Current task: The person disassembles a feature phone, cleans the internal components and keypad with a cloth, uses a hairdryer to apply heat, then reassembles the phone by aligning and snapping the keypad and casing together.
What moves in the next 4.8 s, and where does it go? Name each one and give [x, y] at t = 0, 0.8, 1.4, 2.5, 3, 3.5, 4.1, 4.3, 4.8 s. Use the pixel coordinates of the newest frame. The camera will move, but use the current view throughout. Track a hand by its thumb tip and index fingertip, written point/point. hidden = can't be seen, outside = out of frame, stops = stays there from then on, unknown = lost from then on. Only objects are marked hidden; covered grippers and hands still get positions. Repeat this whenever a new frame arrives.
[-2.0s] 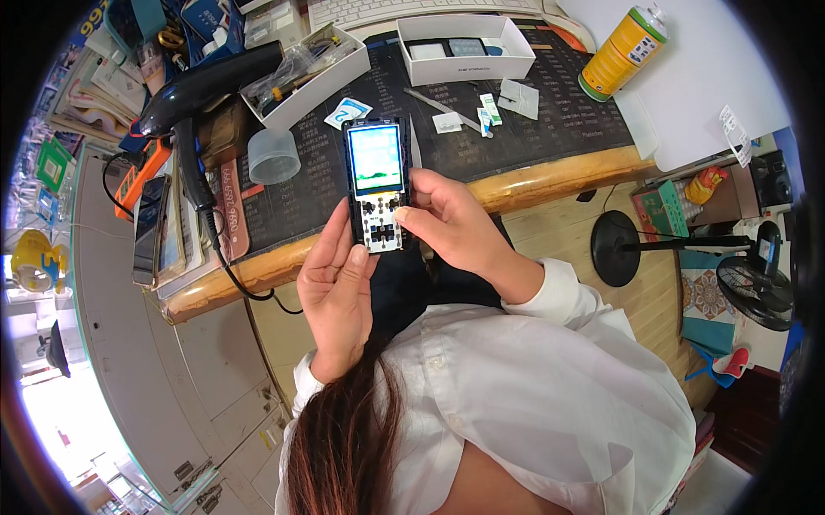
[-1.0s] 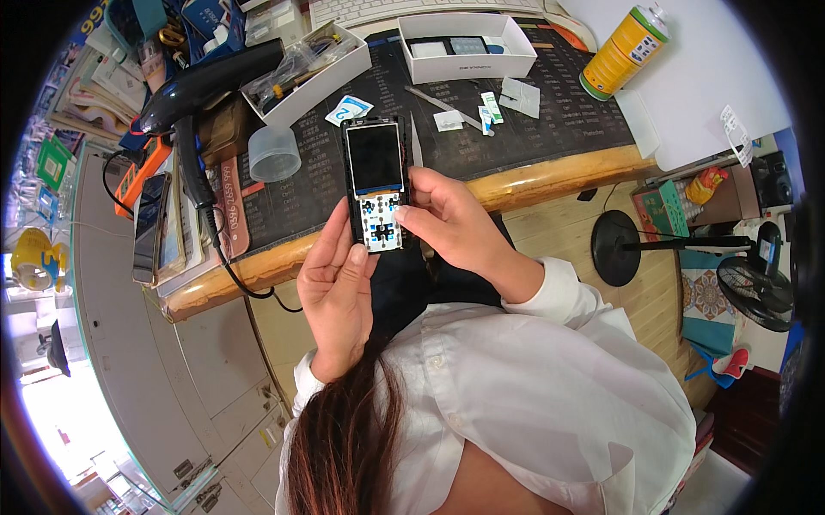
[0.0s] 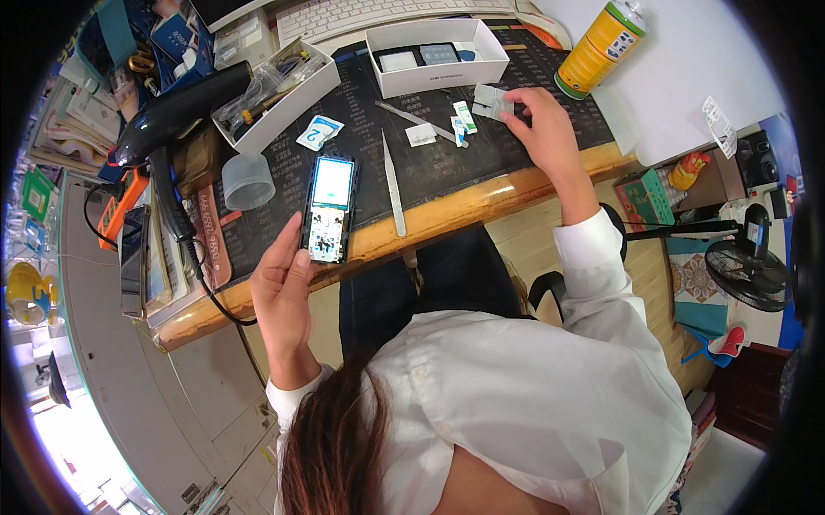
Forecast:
feature phone with exposed keypad board: [330, 209] [323, 207] [328, 204] [339, 190] [326, 209] stops
grey cleaning cloth: [492, 103] [304, 174] [322, 154] [369, 140] stops
white wipe: [420, 134] [420, 134] [420, 134] [401, 173] [375, 239] [394, 272] [385, 281] stops
left hand: [305, 253]/[296, 216] [335, 234]/[301, 196] [337, 233]/[296, 195] [343, 189]/[325, 162] [382, 250]/[372, 228] [389, 283]/[383, 268] [384, 285]/[380, 259] [367, 275]/[374, 249] [381, 276]/[349, 243]
right hand: [507, 110]/[511, 100] [346, 196]/[330, 182] [352, 205]/[341, 175] [411, 179]/[412, 165] [396, 233]/[401, 227] [396, 268]/[415, 265] [389, 281]/[405, 283] [394, 285]/[409, 284] [388, 269]/[392, 259]

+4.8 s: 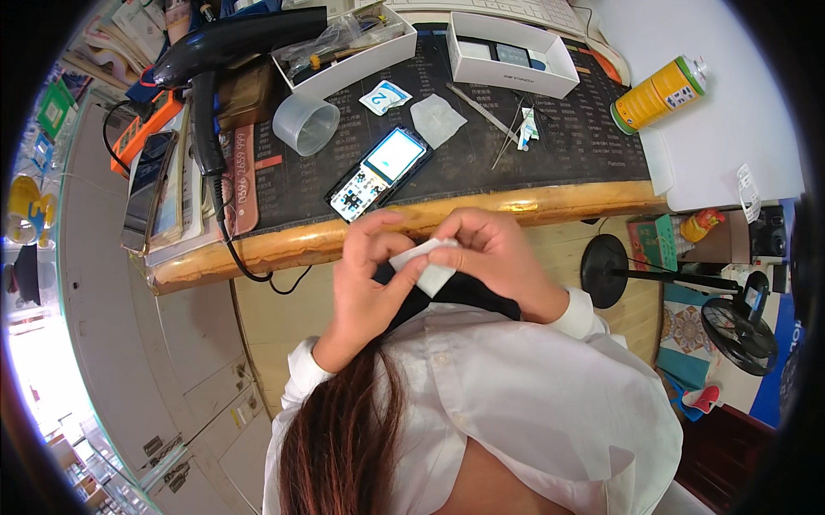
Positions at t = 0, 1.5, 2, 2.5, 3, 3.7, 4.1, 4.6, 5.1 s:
feature phone with exposed keypad board: [378, 174] [377, 168] [370, 177] [381, 165] [374, 171] [397, 204] [383, 245] stops
white wipe: [428, 263] [398, 130] [380, 133] [427, 108] [465, 110] stops
left hand: [419, 257]/[395, 216] [378, 207]/[372, 180] [376, 207]/[372, 178] [377, 204]/[373, 178] [366, 223]/[330, 176] [404, 275]/[358, 211] [372, 232]/[380, 212] [382, 237]/[378, 215] [380, 240]/[378, 215]
right hand: [432, 251]/[436, 242] [392, 208]/[395, 152] [384, 213]/[386, 153] [418, 156]/[432, 119] [442, 217]/[435, 197] [419, 228]/[407, 218] [418, 271]/[405, 246] [414, 267]/[407, 248] [415, 266]/[411, 253]

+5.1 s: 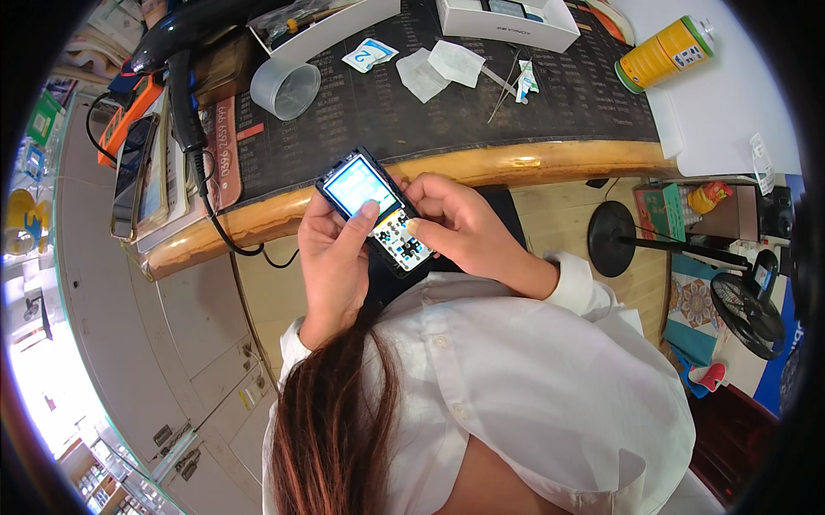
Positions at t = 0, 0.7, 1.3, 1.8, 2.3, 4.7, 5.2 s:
feature phone with exposed keypad board: [375, 212] [374, 213] [375, 212] [375, 212] [378, 205] [407, 116] [407, 116]

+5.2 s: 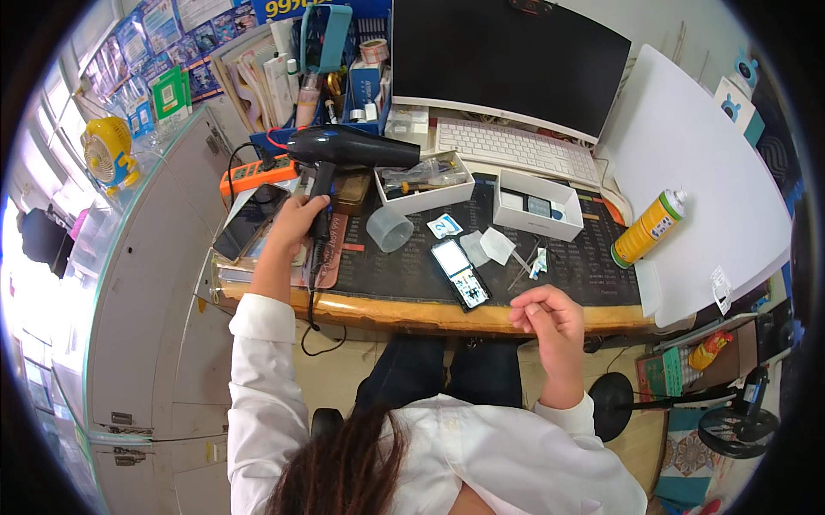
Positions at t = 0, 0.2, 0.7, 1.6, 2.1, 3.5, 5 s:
black hair dryer: [342, 148] [338, 143] [597, 231] [583, 239] [576, 244] [618, 330] [602, 278]
left hand: [326, 198]/[324, 205] [318, 188]/[321, 192] [514, 314]/[513, 262] [525, 341]/[540, 373] [524, 339]/[539, 368] [453, 237]/[496, 229] [457, 295]/[460, 269]
right hand: [526, 305]/[516, 303] [519, 312]/[505, 311] [521, 288]/[515, 244] [594, 327]/[549, 304] [585, 315]/[550, 316] [594, 380]/[607, 349] [582, 332]/[587, 313]

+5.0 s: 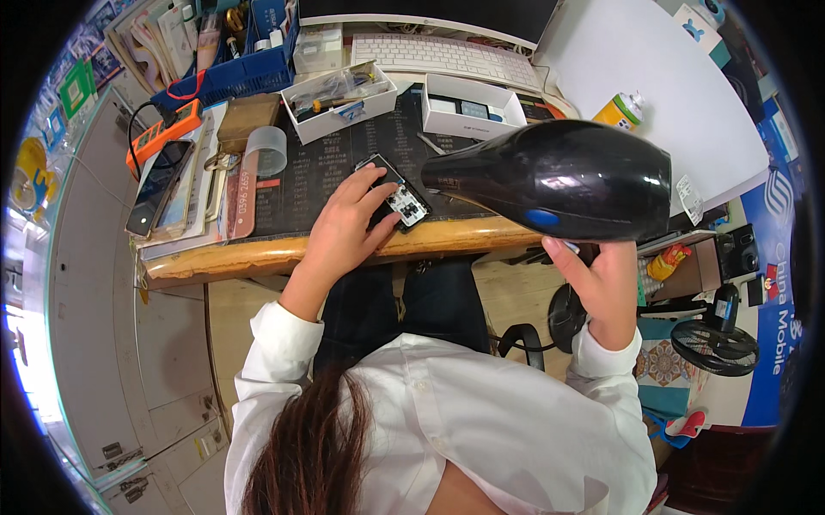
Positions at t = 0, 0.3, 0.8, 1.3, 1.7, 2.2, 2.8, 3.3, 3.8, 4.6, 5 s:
black hair dryer: [561, 180] [539, 133] [517, 123] [553, 199] [549, 187] [479, 129] [537, 158] [539, 110] [484, 72] [538, 134] [514, 107]
left hand: [393, 217]/[392, 186] [394, 217]/[392, 186] [397, 218]/[393, 188] [393, 217]/[395, 186] [392, 217]/[395, 186] [334, 178]/[371, 141] [387, 200]/[383, 162] [409, 220]/[390, 177] [405, 219]/[389, 181] [384, 208]/[387, 181] [386, 208]/[387, 182]
right hand: [548, 242]/[550, 220] [526, 202]/[530, 178] [515, 199]/[525, 181] [547, 268]/[550, 239] [540, 255]/[543, 227] [485, 208]/[497, 184] [541, 234]/[543, 205] [540, 184]/[545, 157] [489, 153]/[496, 124] [543, 215]/[547, 192] [513, 192]/[521, 173]

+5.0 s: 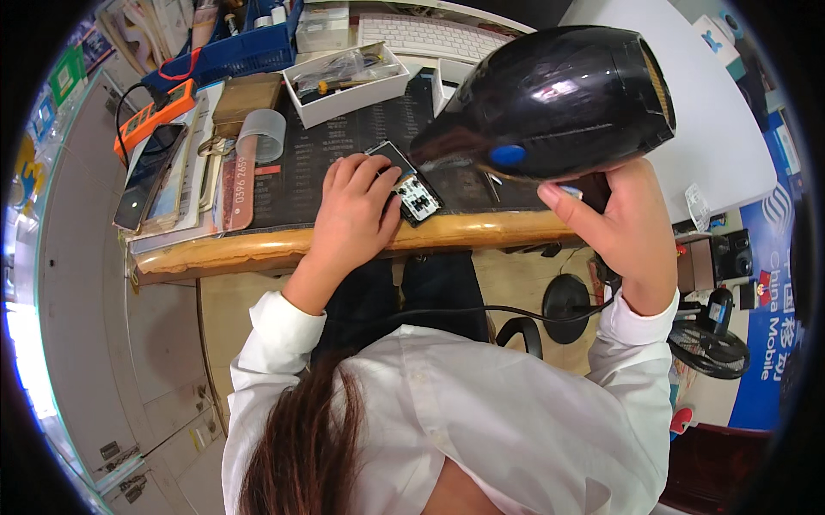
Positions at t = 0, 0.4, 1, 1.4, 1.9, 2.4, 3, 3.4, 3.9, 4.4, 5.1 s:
black hair dryer: [548, 107] [535, 74] [567, 145] [537, 101] [515, 75] [584, 158] [549, 128] [535, 130] [483, 71] [534, 145] [544, 99]
right hand: [542, 196]/[549, 176] [534, 157]/[547, 136] [568, 228]/[570, 202] [529, 181]/[537, 157] [511, 153]/[522, 130] [574, 227]/[577, 199] [543, 196]/[546, 174] [535, 201]/[537, 184] [496, 149]/[506, 131] [525, 216]/[529, 184] [567, 182]/[508, 170]

